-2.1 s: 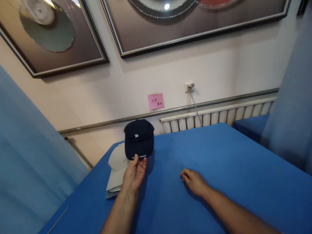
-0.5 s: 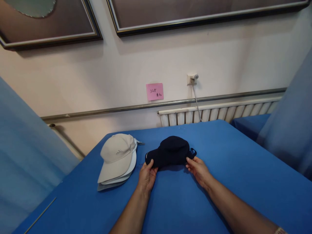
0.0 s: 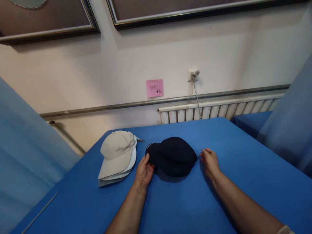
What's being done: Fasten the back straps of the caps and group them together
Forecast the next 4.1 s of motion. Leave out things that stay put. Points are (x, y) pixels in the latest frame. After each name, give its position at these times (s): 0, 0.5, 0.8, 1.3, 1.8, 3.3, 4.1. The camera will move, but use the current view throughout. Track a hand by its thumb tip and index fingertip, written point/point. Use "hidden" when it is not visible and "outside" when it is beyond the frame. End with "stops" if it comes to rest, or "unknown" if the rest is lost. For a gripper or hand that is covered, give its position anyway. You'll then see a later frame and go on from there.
navy baseball cap: (173, 156) (170, 165) (184, 161) (171, 156) (171, 156) (173, 152) (173, 151)
right hand: (202, 150)/(203, 148) (185, 157)/(184, 160) (191, 152)/(192, 152) (188, 153)/(187, 151) (186, 156)/(187, 152) (183, 165)/(178, 159) (185, 164)/(180, 160)

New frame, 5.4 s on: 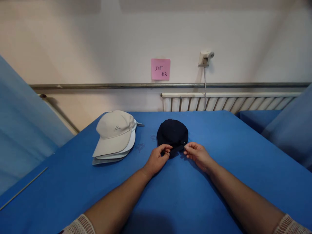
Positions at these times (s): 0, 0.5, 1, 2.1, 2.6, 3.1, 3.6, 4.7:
left hand: (170, 153)/(173, 149) (175, 155)/(177, 154) (174, 155)/(176, 156) (173, 153)/(174, 154) (175, 154)/(177, 155) (176, 155)/(177, 152) (175, 156)/(176, 150) (179, 158)/(178, 157)
right hand: (185, 147)/(186, 148) (186, 146)/(185, 147) (185, 147)/(185, 147) (182, 149)/(182, 151) (182, 149)/(182, 151) (181, 150)/(182, 150) (182, 148)/(182, 149) (180, 152)/(182, 151)

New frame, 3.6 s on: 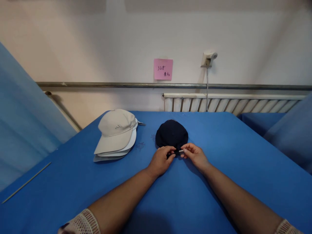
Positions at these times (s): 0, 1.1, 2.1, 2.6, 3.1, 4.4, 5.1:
left hand: (175, 156)/(177, 150) (179, 158)/(178, 157) (174, 155)/(175, 150) (172, 152)/(172, 147) (174, 155)/(176, 150) (176, 157)/(176, 154) (176, 157)/(178, 153)

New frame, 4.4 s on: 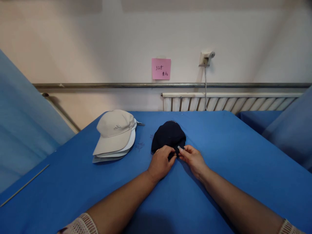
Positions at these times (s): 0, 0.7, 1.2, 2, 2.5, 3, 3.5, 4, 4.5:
left hand: (175, 156)/(175, 153) (175, 157)/(177, 152) (175, 155)/(178, 152) (174, 154)/(177, 148) (175, 153)/(175, 148) (175, 154)/(176, 148) (175, 156)/(176, 149) (169, 151)/(173, 146) (169, 150)/(172, 147)
right hand: (180, 148)/(182, 151) (181, 147)/(185, 148) (176, 153)/(178, 155) (175, 152)/(178, 156) (174, 153)/(177, 156) (174, 155)/(176, 156) (183, 146)/(187, 148) (181, 147)/(183, 149) (178, 152)/(176, 150)

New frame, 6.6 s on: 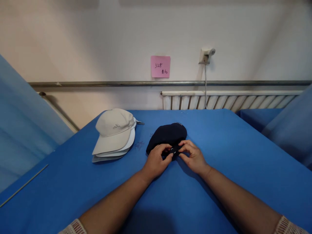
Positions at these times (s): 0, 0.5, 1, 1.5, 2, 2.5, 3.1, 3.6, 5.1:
left hand: (172, 155)/(173, 148) (170, 156)/(171, 154) (171, 151)/(169, 152) (171, 153)/(168, 151) (172, 159)/(171, 155) (171, 157)/(174, 155) (172, 156)/(174, 155) (168, 154)/(173, 150) (174, 153)/(172, 151)

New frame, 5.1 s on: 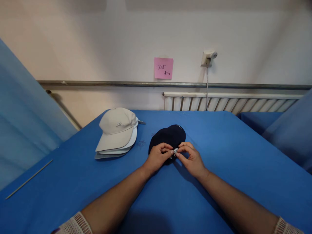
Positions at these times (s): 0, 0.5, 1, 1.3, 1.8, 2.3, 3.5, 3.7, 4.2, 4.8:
left hand: (175, 152)/(173, 150) (175, 152)/(173, 151) (175, 153)/(173, 151) (174, 156)/(175, 152) (173, 154)/(174, 153) (172, 158)/(175, 153) (169, 157)/(172, 156) stops
right hand: (177, 154)/(178, 154) (180, 151)/(181, 153) (182, 150)/(180, 147) (182, 154)/(178, 151) (181, 153)/(179, 150) (179, 157)/(178, 154) (185, 156)/(180, 148) (182, 158)/(179, 151) (181, 159)/(180, 152) (179, 159)/(179, 154)

